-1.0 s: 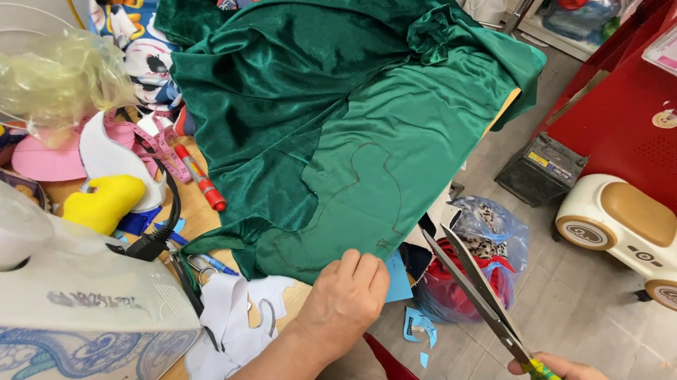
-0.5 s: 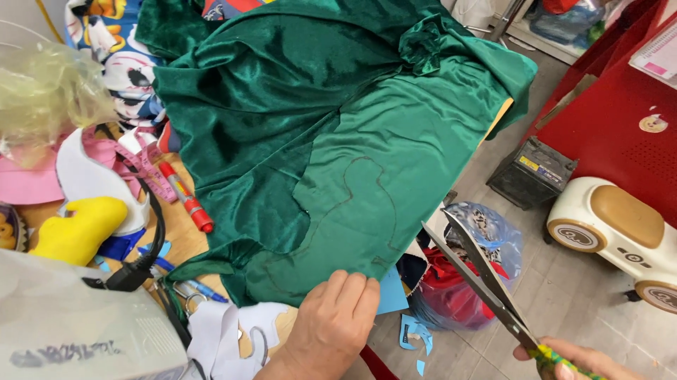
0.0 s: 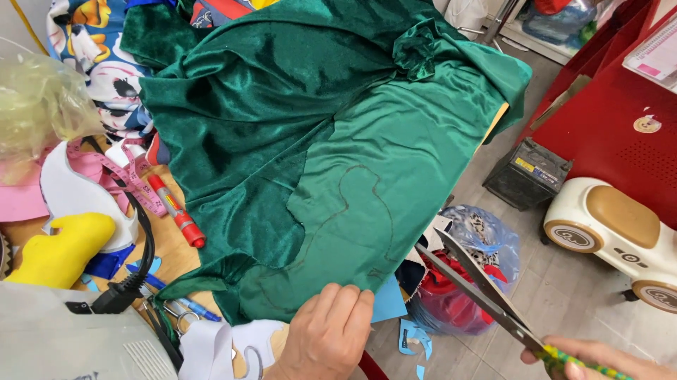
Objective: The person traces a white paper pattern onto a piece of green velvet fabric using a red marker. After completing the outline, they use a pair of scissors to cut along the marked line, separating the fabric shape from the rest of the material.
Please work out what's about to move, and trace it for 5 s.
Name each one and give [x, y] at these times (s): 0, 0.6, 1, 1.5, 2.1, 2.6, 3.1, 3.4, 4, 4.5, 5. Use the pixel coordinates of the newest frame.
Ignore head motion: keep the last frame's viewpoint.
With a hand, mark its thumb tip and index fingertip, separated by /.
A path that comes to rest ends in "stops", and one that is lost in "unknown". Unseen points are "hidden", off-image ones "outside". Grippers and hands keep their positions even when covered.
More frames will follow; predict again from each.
large scissors with green-yellow handles: hidden [489, 245] [495, 243] [499, 246] [484, 230] [470, 218] [459, 214] [451, 210] [451, 143] [426, 123] [432, 124]
green velvet fabric: [330, 146] [328, 141] [329, 140] [326, 141] [326, 138] [325, 139] [322, 138] [324, 139] [317, 133] [317, 123] [316, 126]
left hand: [364, 297]/[367, 297] [364, 298]/[365, 299] [363, 297]/[367, 301] [363, 294]/[365, 298] [365, 296]/[365, 301] [364, 295]/[365, 300] [362, 296]/[363, 302] [364, 295]/[363, 304] [354, 296]/[354, 313] [364, 255]/[358, 226] [375, 267]/[360, 232]

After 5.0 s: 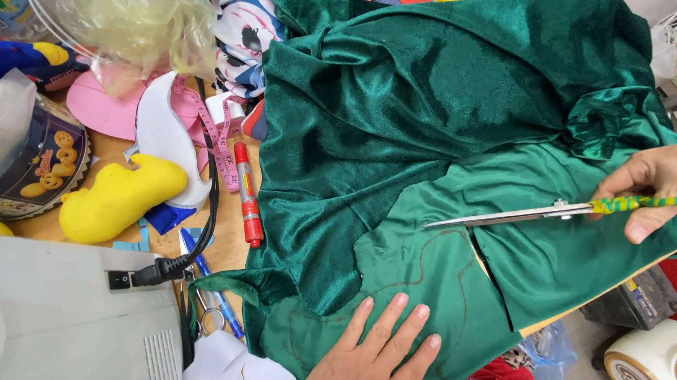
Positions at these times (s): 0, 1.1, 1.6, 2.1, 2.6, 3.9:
large scissors with green-yellow handles: [567, 210] [531, 198] [515, 208] [493, 227] [461, 256] [391, 293]
green velvet fabric: [444, 177] [438, 179] [437, 187] [437, 189] [434, 190] [425, 196]
left hand: outside/[438, 336] outside/[431, 340] outside/[428, 357] outside/[434, 355] outside/[432, 357] outside/[427, 361]
right hand: [627, 238]/[595, 219] [591, 236]/[555, 204] [572, 245]/[541, 211] [539, 266]/[517, 237] [497, 294]/[501, 274] [421, 335]/[446, 305]

